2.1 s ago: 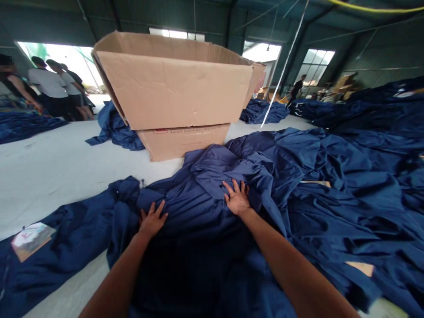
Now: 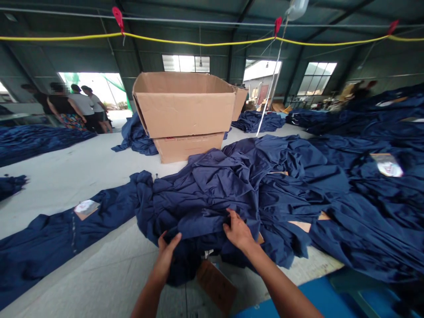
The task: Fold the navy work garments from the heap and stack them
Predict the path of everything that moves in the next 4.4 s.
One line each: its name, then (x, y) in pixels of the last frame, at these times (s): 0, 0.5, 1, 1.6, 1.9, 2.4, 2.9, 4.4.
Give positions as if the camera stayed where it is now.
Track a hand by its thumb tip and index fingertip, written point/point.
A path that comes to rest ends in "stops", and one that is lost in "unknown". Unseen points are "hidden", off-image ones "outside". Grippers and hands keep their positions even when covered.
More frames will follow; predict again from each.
left hand: (171, 235)/(168, 232) (171, 254)/(169, 231) (172, 246)/(164, 234) (165, 245)/(169, 233) (163, 248)/(165, 237) (167, 248)/(171, 241) (157, 267)/(172, 259) (194, 261)/(193, 239)
right hand: (227, 226)/(228, 209) (236, 227)/(230, 211) (234, 230)/(229, 215) (238, 227)/(227, 213) (241, 228)/(231, 220) (243, 223)/(233, 215) (247, 234)/(235, 229) (205, 239)/(202, 223)

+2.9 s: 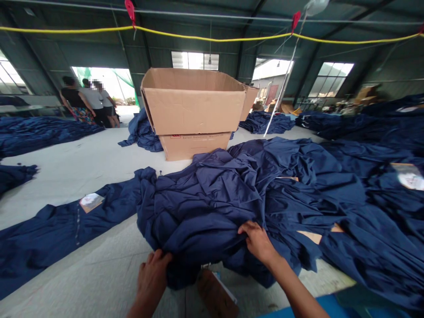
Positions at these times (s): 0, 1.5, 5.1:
left hand: (157, 268)/(173, 260) (194, 263)/(194, 240) (160, 248)/(175, 243)
right hand: (252, 240)/(239, 234) (207, 241)/(205, 225) (218, 219)/(215, 212)

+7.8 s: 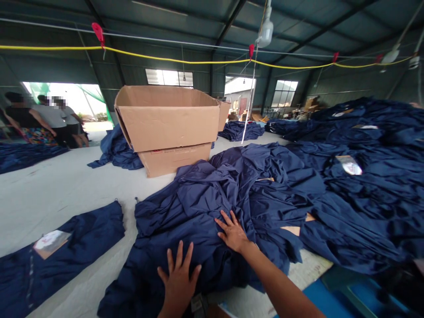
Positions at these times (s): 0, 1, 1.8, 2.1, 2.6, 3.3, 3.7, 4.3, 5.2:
navy work garment: (185, 238) (183, 241) (186, 233) (192, 237) (182, 244) (178, 245) (178, 246) (180, 248) (172, 253)
left hand: (193, 267)/(190, 247) (213, 250)/(212, 231) (219, 225)/(217, 215) (201, 195)/(208, 192) (187, 222)/(176, 216) (162, 247)/(163, 229) (160, 254)/(156, 242) (141, 265)/(145, 257) (142, 285)/(141, 279)
right hand: (221, 234)/(216, 219) (246, 216)/(240, 208) (238, 181)/(235, 179) (229, 191)/(221, 186) unknown

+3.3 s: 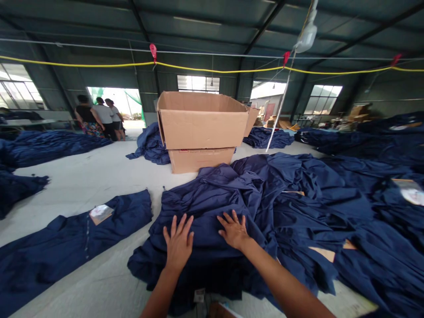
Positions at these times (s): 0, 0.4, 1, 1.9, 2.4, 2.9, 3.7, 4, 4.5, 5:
navy work garment: (199, 238) (198, 239) (199, 241) (192, 245) (192, 235) (195, 222) (194, 215) (193, 212) (195, 212) (198, 225)
left hand: (185, 237)/(186, 220) (182, 243)/(178, 231) (166, 248)/(169, 242) (166, 266)/(164, 260) (167, 226)/(173, 216) (171, 205)/(179, 200) (179, 204)/(181, 197) (173, 192)/(175, 193) (176, 191)/(178, 190) (165, 196)/(171, 193)
right hand: (221, 231)/(219, 216) (214, 235)/(214, 219) (222, 242)/(218, 228) (207, 240)/(205, 230) (217, 194)/(214, 186) (215, 186)/(212, 180) (212, 174)/(209, 175) (212, 175)/(210, 176) (210, 180)/(208, 181) (222, 185)/(221, 184)

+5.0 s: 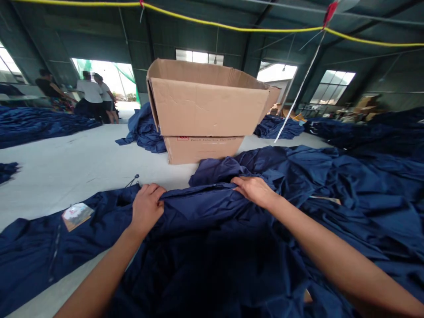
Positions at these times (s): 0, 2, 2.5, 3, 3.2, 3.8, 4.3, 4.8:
navy work garment: (202, 243) outside outside outside outside outside outside outside
left hand: (157, 201)/(166, 195) (98, 315)/(135, 282) unknown
right hand: (235, 188)/(232, 185) (229, 229)/(219, 236) (207, 226)/(197, 224) (173, 242)/(166, 236) (158, 247)/(145, 235) (142, 266)/(132, 266) (142, 268)/(129, 271) (134, 268)/(128, 260)

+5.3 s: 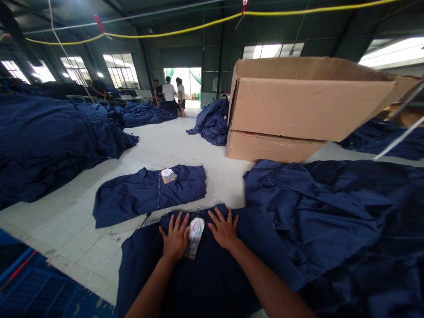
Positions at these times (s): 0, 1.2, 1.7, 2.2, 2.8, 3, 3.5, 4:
navy work garment: (202, 261) (170, 229) (137, 183) (150, 186) (162, 183) stops
navy work garment: (285, 203) (285, 203) (285, 203) (285, 203) (285, 203) (285, 203) (285, 203) (265, 213)
left hand: (189, 226)/(190, 215) (131, 234)/(128, 235) (111, 176)/(100, 171) (145, 192)/(145, 183) (203, 215)/(209, 207) (239, 229)/(245, 222) (286, 251)/(289, 242) (245, 229)/(244, 231)
right hand: (208, 224)/(208, 212) (211, 205)/(209, 203) (172, 164)/(173, 157) (183, 183)/(187, 177) (220, 205)/(216, 196) (262, 224)/(255, 211) (340, 261)/(334, 227) (304, 247)/(299, 244)

